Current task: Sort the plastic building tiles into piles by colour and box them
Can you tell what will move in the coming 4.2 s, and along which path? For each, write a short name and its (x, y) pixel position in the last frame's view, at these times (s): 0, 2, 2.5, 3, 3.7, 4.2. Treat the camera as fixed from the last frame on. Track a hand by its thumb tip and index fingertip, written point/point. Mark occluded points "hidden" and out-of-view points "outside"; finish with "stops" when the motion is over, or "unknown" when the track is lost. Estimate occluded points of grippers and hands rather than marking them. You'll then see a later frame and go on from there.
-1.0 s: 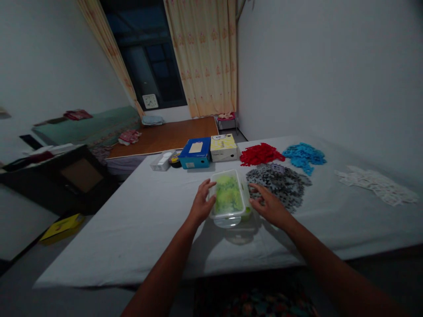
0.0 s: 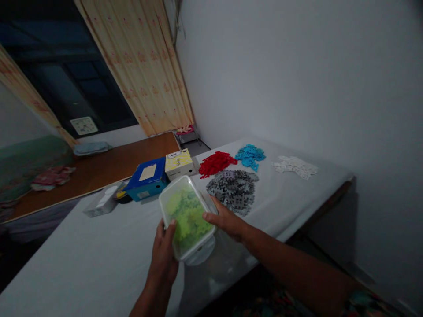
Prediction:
clear plastic box of green tiles: (189, 225) (281, 186) stops
clear plastic lid with white rim: (186, 217) (280, 178) stops
round black tin: (122, 201) (122, 201) (124, 199) (141, 208) (183, 231) (194, 225)
round yellow patterned tin lid: (119, 195) (119, 195) hidden hidden (182, 222) (204, 213)
left hand: (178, 220)/(173, 212) (127, 205)/(123, 194) (133, 203)/(131, 189) unknown
right hand: (203, 216)/(202, 197) (233, 239)/(224, 227) unknown

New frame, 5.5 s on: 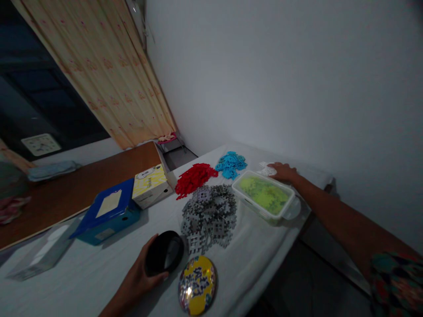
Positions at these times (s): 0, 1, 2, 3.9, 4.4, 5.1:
round black tin: (165, 253) (165, 254) (165, 255) (170, 252) (172, 255) (171, 263)
handful of white tiles: (270, 170) (267, 167) hidden (256, 146) (176, 204) (166, 259)
left hand: (165, 269)/(157, 235) (167, 270)/(157, 237) (167, 272)/(157, 238) (171, 271)/(162, 236) (176, 278)/(165, 237) (174, 280)/(159, 237)
right hand: (266, 178)/(268, 167) (265, 172)/(265, 166) (261, 176)/(257, 172) (250, 150)/(252, 148) (169, 207)/(174, 201) (172, 251)/(158, 255)

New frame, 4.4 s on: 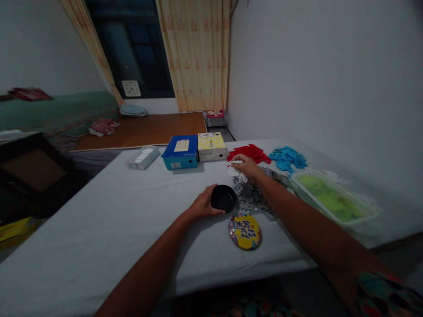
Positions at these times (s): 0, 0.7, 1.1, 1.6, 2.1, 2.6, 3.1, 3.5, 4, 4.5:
round black tin: (223, 199) (221, 204) (219, 200) (215, 197) (215, 197) (217, 196) (217, 197) (219, 197) (221, 198) (221, 201)
handful of white tiles: (238, 165) (220, 199) (222, 196) (222, 196) (222, 196) (222, 196) (222, 196) (222, 196) (222, 196) hidden
handful of white tiles: hidden hidden hidden hidden hidden (330, 179) (327, 176) (332, 176) (304, 148) (218, 185)
left hand: (225, 215)/(220, 185) (223, 216)/(215, 183) (219, 212)/(215, 185) (216, 205)/(211, 183) (216, 205)/(210, 183) (217, 204)/(211, 182) (219, 205)/(213, 183) (219, 205)/(214, 183) (222, 209)/(217, 184) (225, 213)/(214, 180)
right hand: (233, 164)/(236, 162) (226, 196)/(216, 193) (279, 168)/(274, 159) (349, 207)/(349, 188) (334, 188)/(331, 180) (329, 186)/(329, 180) (329, 182)/(329, 181) (335, 178)/(333, 176) (294, 153)/(293, 153) (216, 188)/(213, 185)

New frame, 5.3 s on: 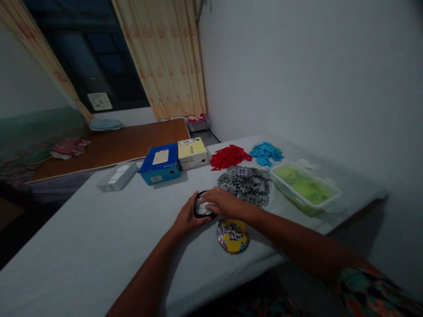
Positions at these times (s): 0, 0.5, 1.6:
left hand: (212, 216)/(202, 189) (206, 210)/(198, 188) (203, 211)/(195, 189)
right hand: (209, 207)/(203, 207) (313, 168)/(307, 168) (289, 167)/(284, 169)

